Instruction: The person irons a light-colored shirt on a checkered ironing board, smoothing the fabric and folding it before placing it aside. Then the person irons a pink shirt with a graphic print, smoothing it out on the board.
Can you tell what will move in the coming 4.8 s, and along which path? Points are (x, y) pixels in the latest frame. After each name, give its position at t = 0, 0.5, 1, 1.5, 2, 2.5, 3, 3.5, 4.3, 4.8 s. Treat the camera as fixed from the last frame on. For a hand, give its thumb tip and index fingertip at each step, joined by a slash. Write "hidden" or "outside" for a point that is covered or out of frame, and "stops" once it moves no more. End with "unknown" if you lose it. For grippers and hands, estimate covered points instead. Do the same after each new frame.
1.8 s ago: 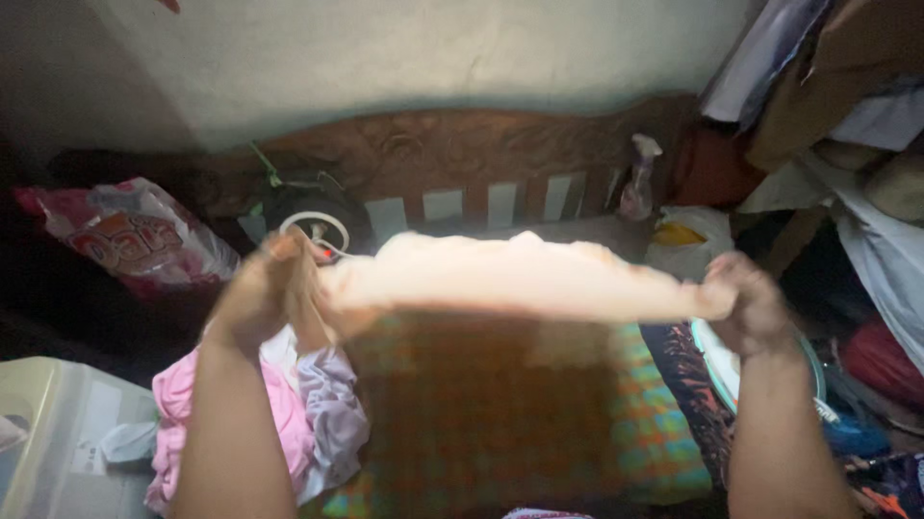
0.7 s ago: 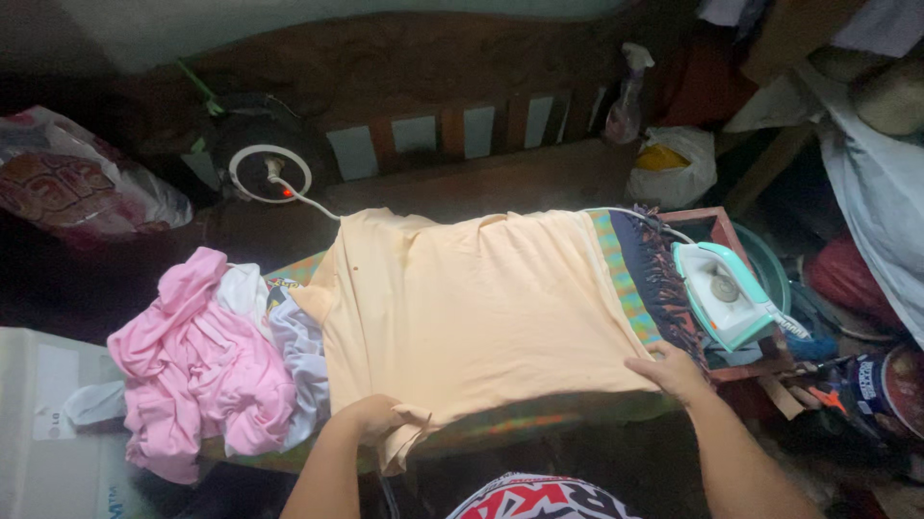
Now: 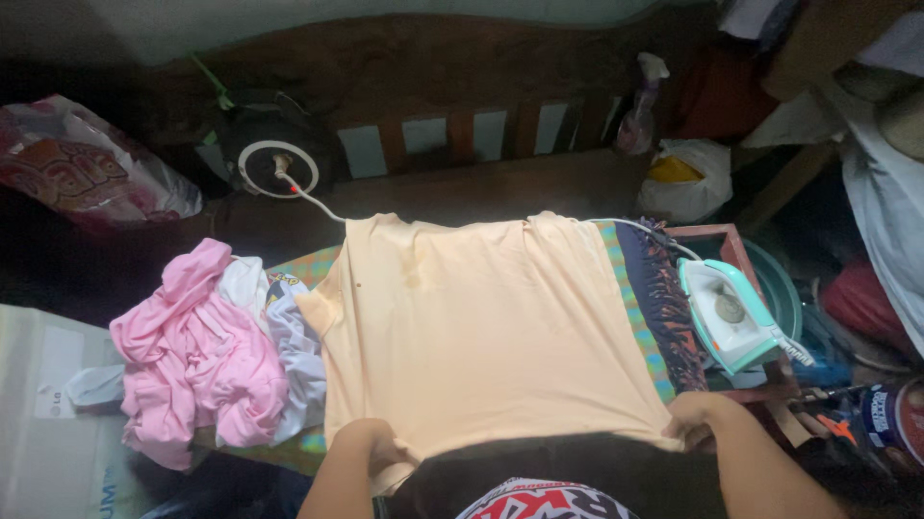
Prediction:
peach shirt: (484, 339) (485, 339) (502, 332) (475, 340) (469, 339) (469, 339) (480, 333) (464, 329) (475, 331) (475, 325)
teal and white iron: (729, 314) (729, 314) (748, 316) (504, 333) (519, 299) (443, 336) (506, 340) (436, 359) (530, 329) (375, 392)
pile of pink and lavender clothes: (219, 353) (219, 353) (219, 353) (219, 353) (203, 355) (199, 356) (206, 342) stops
left hand: (399, 477)/(388, 471) (430, 447)/(425, 427) (522, 331)/(505, 301) (389, 335)/(364, 315) (335, 367)/(299, 330) (240, 368)/(245, 352) (330, 324)/(302, 292) (280, 337)/(281, 328) (320, 391)/(315, 395) (306, 430)/(305, 434)
right hand: (656, 437)/(659, 436) (716, 303)/(722, 302) (734, 305)/(753, 315) (513, 338)/(515, 319) (545, 294)/(558, 297) (474, 332)/(480, 336) (549, 335)/(557, 332) (477, 357)/(481, 354) (570, 326)/(576, 329) (416, 398)/(418, 376)

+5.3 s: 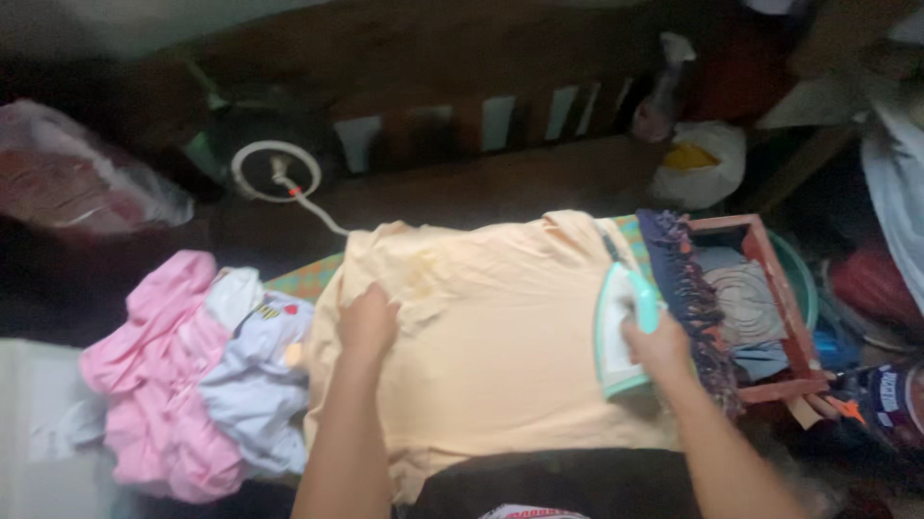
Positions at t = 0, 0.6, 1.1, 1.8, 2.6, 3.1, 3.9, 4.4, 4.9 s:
peach shirt: (484, 343) (454, 332) (445, 328) (452, 322) (505, 338) (496, 351) (478, 348) (465, 352) (477, 352)
teal and white iron: (625, 329) (586, 350) (606, 363) (605, 354) (599, 292) (521, 281) (511, 290) (432, 340) (418, 338)
left hand: (397, 306)/(380, 300) (587, 256)/(597, 252) (588, 246)/(586, 246) (596, 252)/(594, 252) (500, 212)/(493, 196) (319, 296)/(310, 301) (311, 289)/(343, 298) (255, 311)/(250, 308) (335, 374)/(330, 382)
right hand: (627, 326)/(635, 321) (561, 356)/(578, 340) (573, 390)/(586, 366) (565, 369)/(583, 350) (595, 287)/(601, 282) (510, 270)/(530, 271) (504, 276)/(519, 287) (429, 345)/(444, 329) (410, 345)/(420, 329)

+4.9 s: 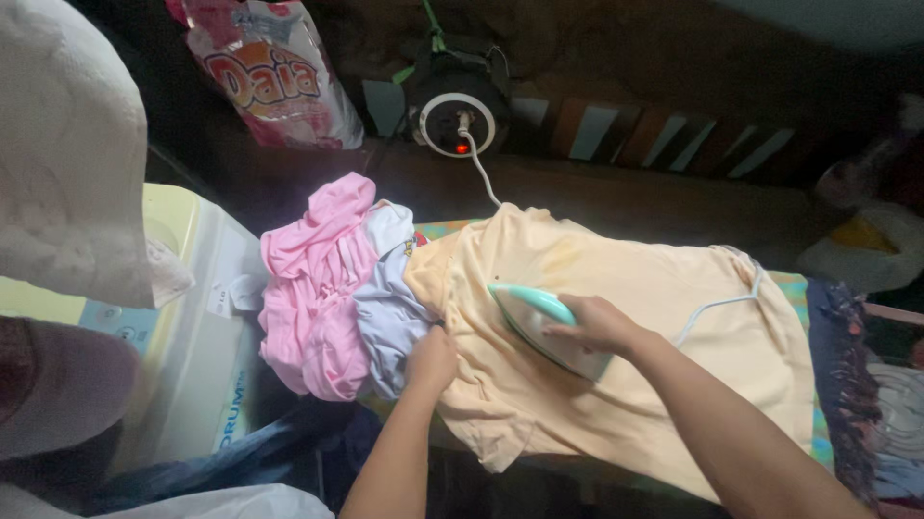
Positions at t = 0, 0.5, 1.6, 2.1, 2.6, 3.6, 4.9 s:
peach shirt: (592, 360) (587, 334) (587, 343) (578, 342) (573, 333) (579, 335) (579, 341)
teal and white iron: (550, 327) (545, 372) (727, 432) (685, 433) (603, 462) (497, 390) (747, 420)
left hand: (452, 334)/(443, 339) (451, 394)/(441, 388) (579, 428)/(591, 441) (513, 441)/(511, 438) (510, 445)/(508, 445) (410, 372)/(405, 376) (626, 460)/(650, 431)
right hand: (544, 332)/(552, 319) (541, 378)/(552, 364) (728, 436)/(723, 415) (684, 432)/(684, 414) (605, 470)/(603, 438) (499, 395)/(507, 374) (749, 421)/(758, 413)

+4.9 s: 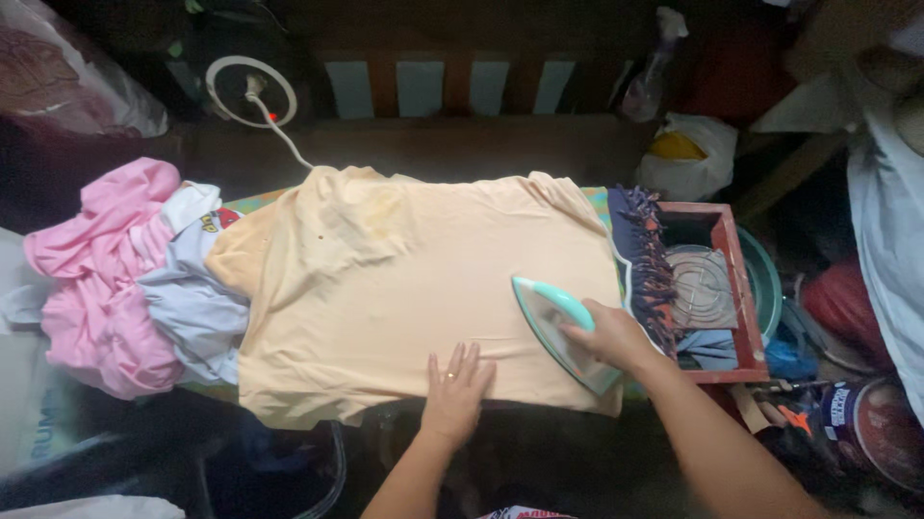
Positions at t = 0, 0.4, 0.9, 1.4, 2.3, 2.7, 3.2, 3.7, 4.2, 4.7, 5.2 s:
peach shirt: (426, 288) (426, 288) (434, 285) (437, 279) (440, 281) (447, 288) (437, 297) (431, 294) (431, 294) (434, 291) (430, 285)
teal and white iron: (564, 330) (553, 277) (567, 273) (567, 273) (567, 273) (567, 273) (560, 287) (511, 365) (478, 282) (408, 304) (334, 312)
left hand: (474, 391)/(491, 360) (492, 399)/(493, 376) (502, 382)/(505, 377) (513, 378)/(514, 375) (385, 373)/(390, 371) (386, 399)/(382, 395) (375, 400)/(354, 409) (423, 380)/(392, 339) (368, 370)/(326, 336) (262, 281)/(241, 285) (268, 313)/(267, 316)
right hand: (564, 330)/(577, 322) (557, 275)/(565, 249) (607, 357)/(623, 351) (606, 384)/(615, 390) (640, 367)/(656, 360) (637, 385)/(655, 375) (592, 280)/(609, 257) (534, 372)/(523, 346) (486, 278)/(498, 262) (422, 306)/(429, 288) (352, 314)/(354, 297)

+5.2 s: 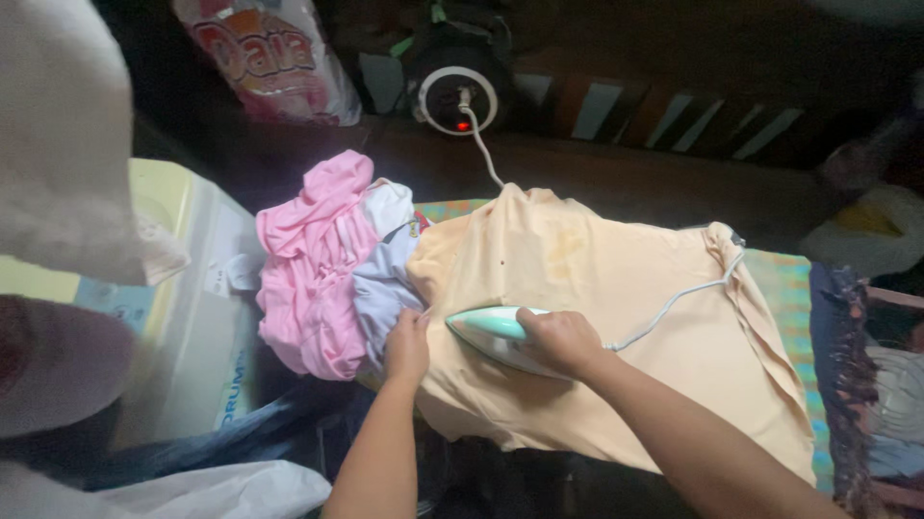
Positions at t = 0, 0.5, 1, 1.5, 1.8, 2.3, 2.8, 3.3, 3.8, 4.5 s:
peach shirt: (592, 324) (597, 331) (607, 338) (607, 338) (607, 338) (607, 338) (607, 338) (616, 348) (605, 336) (631, 348)
teal and white iron: (505, 337) (501, 373) (750, 383) (752, 393) (813, 376) (910, 394) (923, 396) outside stops
left hand: (424, 318)/(421, 319) (430, 384)/(426, 379) (552, 362)/(536, 311) (685, 428)/(674, 343) (689, 434)/(672, 345) (693, 437)/(672, 345) (674, 430)/(665, 351) (567, 419)/(550, 360) (460, 391)/(403, 379) (451, 381)/(479, 396)
right hand: (522, 343)/(527, 326) (516, 382)/(518, 366) (771, 382)/(802, 370) (777, 401)/(801, 388) (844, 378)/(868, 370) (917, 383)/outside outside (788, 446)/(802, 435) (775, 454)/(811, 473) (856, 468)/(839, 467)

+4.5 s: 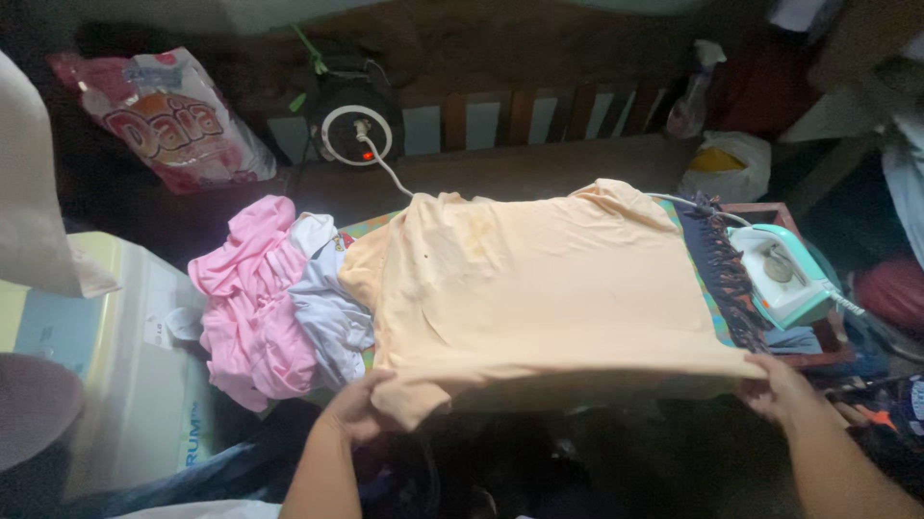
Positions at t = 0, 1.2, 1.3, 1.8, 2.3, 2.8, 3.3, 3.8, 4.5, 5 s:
peach shirt: (537, 296) (525, 255) (527, 254) (535, 251) (545, 303) stops
teal and white iron: (781, 274) (781, 274) (781, 274) (781, 274) (781, 274) (781, 274) (773, 279) (650, 307) (666, 323) (664, 346)
left hand: (393, 369)/(424, 378) (387, 307)/(369, 313) (387, 310)/(372, 311) (371, 291)/(364, 295) (385, 349)/(375, 346) (465, 319)/(460, 292) (539, 354)/(533, 315) (521, 358)/(516, 310) (511, 336)/(511, 333) (515, 243)/(518, 242)
right hand: (742, 347)/(733, 351) (686, 288)/(688, 294) (689, 286)/(690, 291) (716, 265)/(724, 267) (736, 339)/(749, 340) (793, 284)/(820, 262) (786, 277)/(800, 267) (668, 306)/(683, 287) (680, 320)/(687, 300) (659, 237)/(658, 229)

